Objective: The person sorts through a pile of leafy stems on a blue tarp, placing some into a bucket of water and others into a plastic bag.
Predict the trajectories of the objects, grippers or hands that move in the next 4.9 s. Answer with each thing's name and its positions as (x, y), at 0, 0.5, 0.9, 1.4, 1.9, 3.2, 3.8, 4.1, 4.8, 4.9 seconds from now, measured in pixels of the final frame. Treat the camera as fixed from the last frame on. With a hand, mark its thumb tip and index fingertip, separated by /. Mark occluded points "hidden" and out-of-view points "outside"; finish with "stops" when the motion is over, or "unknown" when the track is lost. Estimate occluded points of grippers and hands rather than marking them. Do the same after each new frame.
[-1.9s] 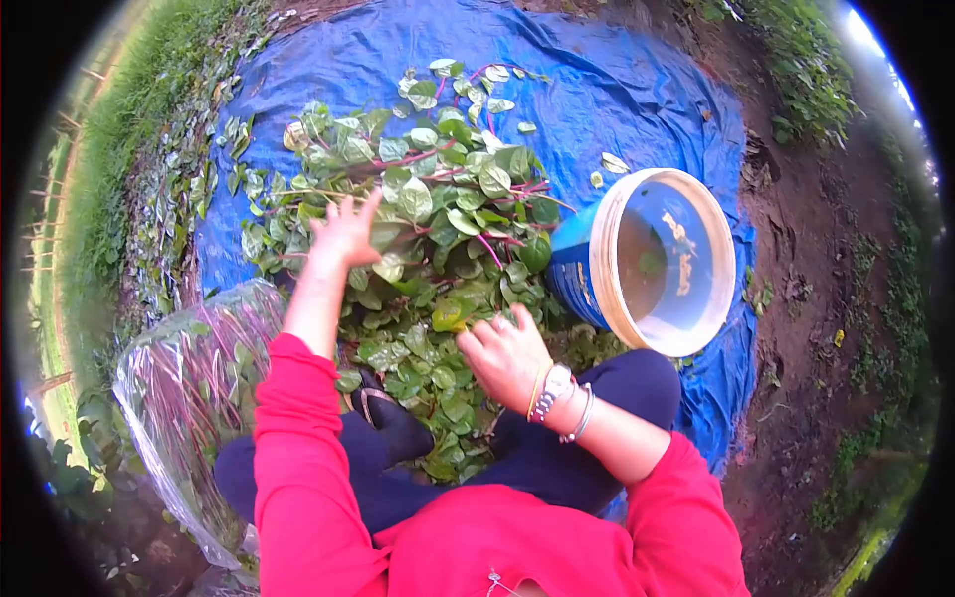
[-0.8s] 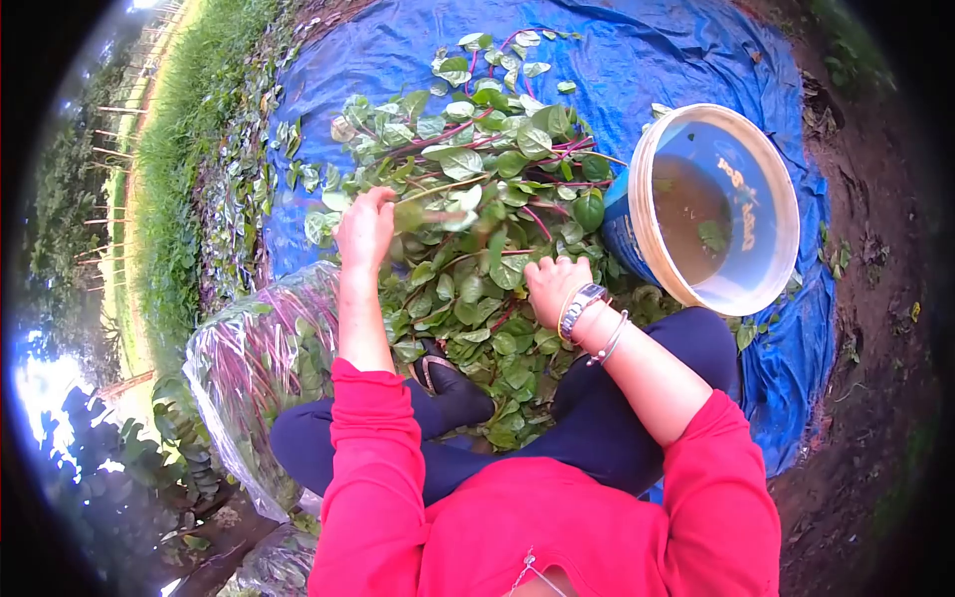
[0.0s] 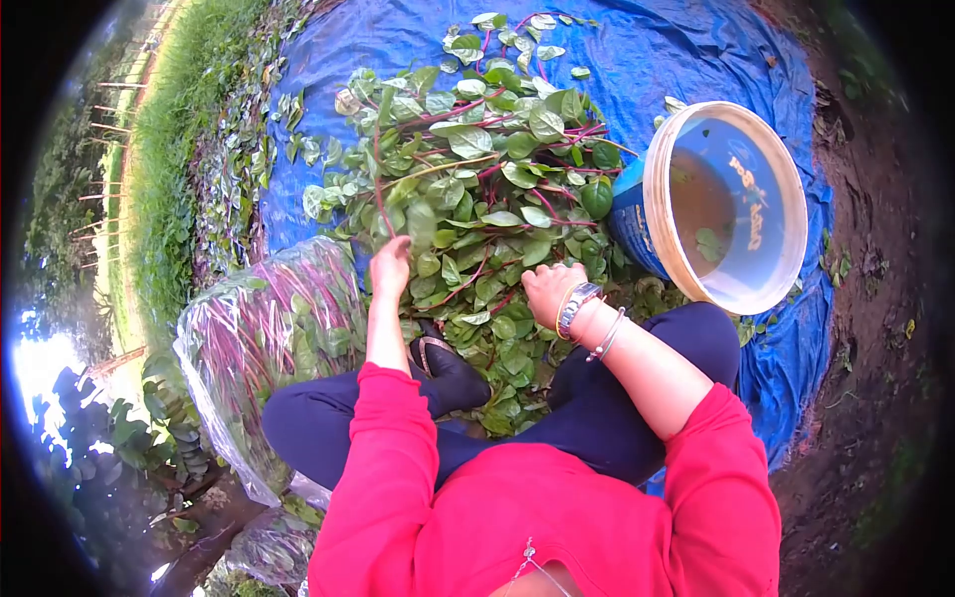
bunch of leafy red stems: hidden (506, 268) (499, 305) (499, 290) (508, 315) (484, 308) (489, 312) (494, 319) (501, 326) (501, 328)
leafy pinkish stem: hidden hidden hidden hidden hidden hidden (464, 217) (485, 303) hidden hidden
left hand: (402, 251)/(404, 238) (489, 305)/(487, 302) (432, 270)/(421, 252) (500, 285)/(496, 294) (516, 271)/(523, 259) (455, 310)/(460, 298) (451, 233)/(446, 220) (473, 323)/(481, 304) (478, 285)/(481, 271) (483, 323)/(492, 312)
right hand: (539, 298)/(538, 287) (506, 310)/(491, 281) (513, 323)/(516, 319) (509, 305)/(507, 291) (521, 332)/(519, 324) (501, 295)/(499, 284) (511, 313)/(507, 306) (530, 307)/(515, 295) (531, 314)/(521, 307) (524, 312)/(513, 303)

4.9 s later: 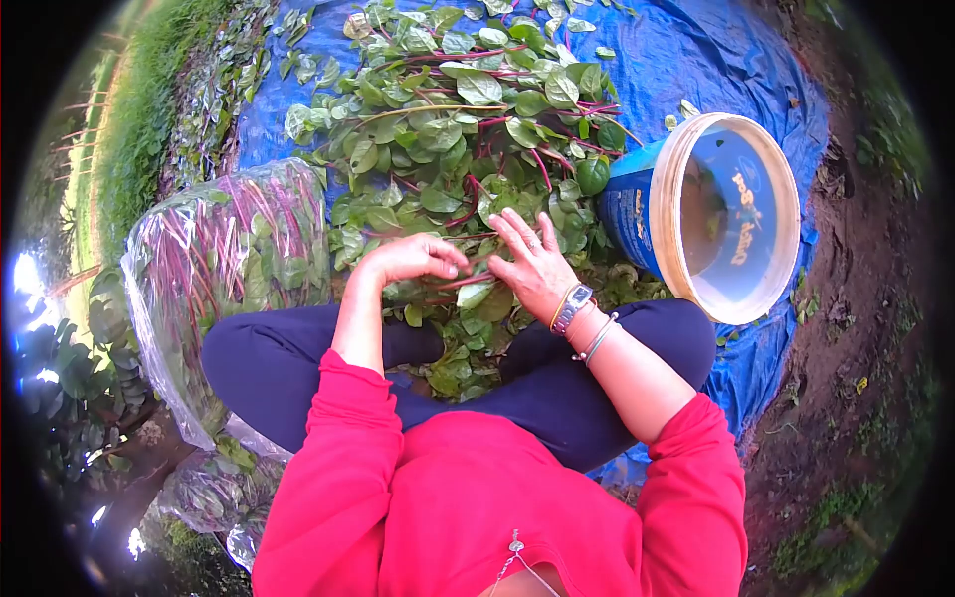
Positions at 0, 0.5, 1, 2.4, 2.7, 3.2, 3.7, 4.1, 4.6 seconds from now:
bunch of leafy red stems: (477, 284) (488, 285) (475, 289) (480, 275) (491, 276) (480, 262) (493, 248) stops
long yellow-green leafy stem: (428, 107) (428, 107) (428, 107) (428, 107) (428, 107) (428, 107) (421, 108) (437, 153) (473, 225)
left hand: (457, 275)/(467, 265) (482, 252)/(477, 233) (465, 266)/(472, 254) (487, 221)/(500, 214) (505, 236)/(504, 216) (450, 220)/(469, 208) (447, 130)/(449, 105) (442, 165)/(431, 142) (470, 232)/(479, 221)
right hand: (505, 271)/(495, 260) (520, 282)/(514, 276) (510, 287)/(498, 274) (512, 266)/(500, 255) (514, 265)/(506, 253) (515, 260)/(506, 244) (524, 243)/(520, 233) (531, 248)/(529, 243) (523, 244)/(516, 236)

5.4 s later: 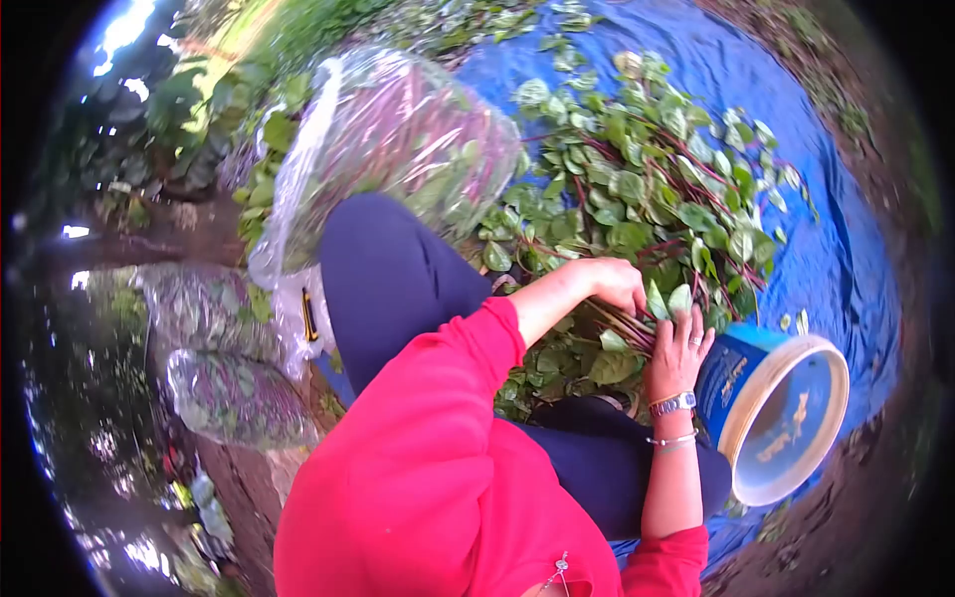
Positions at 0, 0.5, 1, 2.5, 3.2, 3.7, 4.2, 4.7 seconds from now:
leafy red stem: hidden hidden hidden hidden (596, 194) (622, 205) hidden hidden
left hand: (629, 317)/(641, 311) (642, 234)/(659, 223) (617, 200)/(633, 182) (636, 312)/(650, 303) (600, 198)/(599, 191) (630, 195)/(634, 194) (607, 207)/(601, 186) (641, 270)/(648, 251)
right hand: (666, 338)/(666, 328) (664, 350)/(664, 337) (659, 350)/(658, 337) (637, 355)/(636, 342) (649, 350)/(650, 342) (647, 348)/(648, 337) (630, 352)/(631, 343) (641, 349)/(642, 345)

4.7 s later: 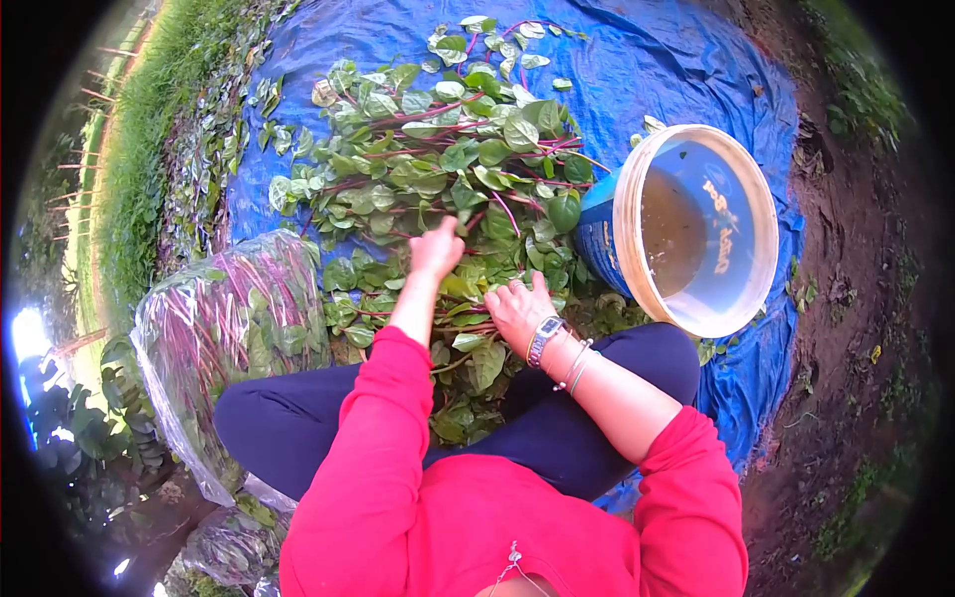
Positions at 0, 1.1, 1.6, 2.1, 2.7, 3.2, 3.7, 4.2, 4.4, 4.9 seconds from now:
left hand: (456, 241)/(451, 219) (454, 285)/(457, 270) (406, 225)/(418, 215) (459, 258)/(462, 250) (421, 261)/(428, 249) (420, 260)/(419, 249) (396, 220)/(400, 197) (429, 227)/(439, 189) (441, 235)/(439, 196) (464, 248)/(468, 244)
right hand: (498, 310)/(498, 304) (506, 305)/(497, 287) (505, 326)/(495, 314) (492, 296)/(489, 286) (493, 321)/(488, 311) (496, 333)/(477, 312) (502, 311)/(498, 297) (503, 308)/(496, 297) stops

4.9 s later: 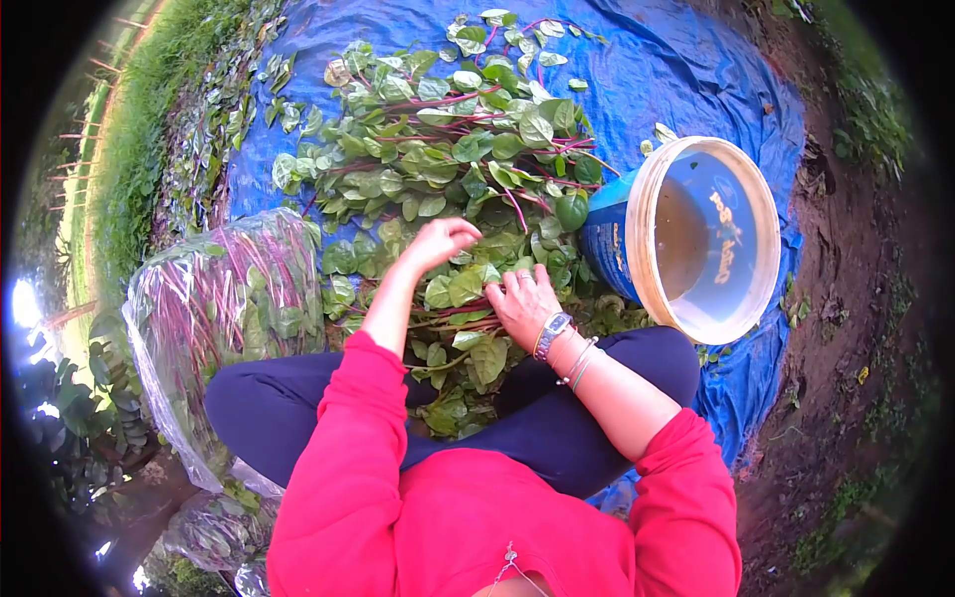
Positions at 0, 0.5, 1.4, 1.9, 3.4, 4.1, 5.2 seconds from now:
thick leafy magenta stem: hidden hidden hidden (491, 177) (484, 222) hidden hidden
left hand: (472, 239)/(476, 235) (449, 225)/(450, 218) (427, 243)/(431, 228) (494, 202)/(523, 189) (463, 234)/(458, 229) (489, 236)/(484, 218) (475, 210)/(476, 195)
right hand: (504, 302)/(496, 288) (504, 305)/(498, 286) (500, 301)/(497, 290) (504, 302)/(501, 292) (500, 319)/(491, 302) (495, 319)/(492, 304) (503, 304)/(504, 294)

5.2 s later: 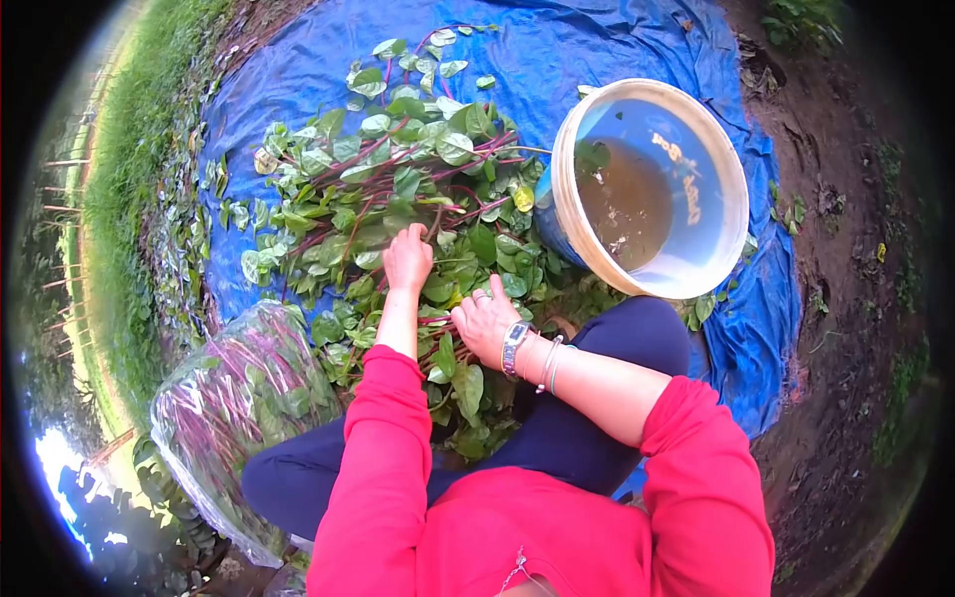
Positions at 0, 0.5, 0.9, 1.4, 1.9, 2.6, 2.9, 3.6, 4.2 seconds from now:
bunch of leafy red stems: (448, 331) (445, 330) (446, 333) (441, 335) (452, 341) (459, 349) (439, 333) stops
left hand: (425, 244)/(421, 230) (445, 275)/(446, 266) (419, 261)/(409, 254) (438, 305)/(446, 295) (466, 237)/(462, 219) (476, 283)/(473, 264) (437, 260)/(438, 240) (411, 251)/(404, 234) (440, 311)/(448, 301)
right hand: (471, 327)/(469, 318) (466, 323)/(464, 313) (468, 328)/(467, 320) (457, 325)/(458, 311) (471, 334)/(469, 322) (480, 341)/(472, 323) (475, 335)/(464, 319) (485, 341)/(470, 318) (473, 335)/(458, 319)

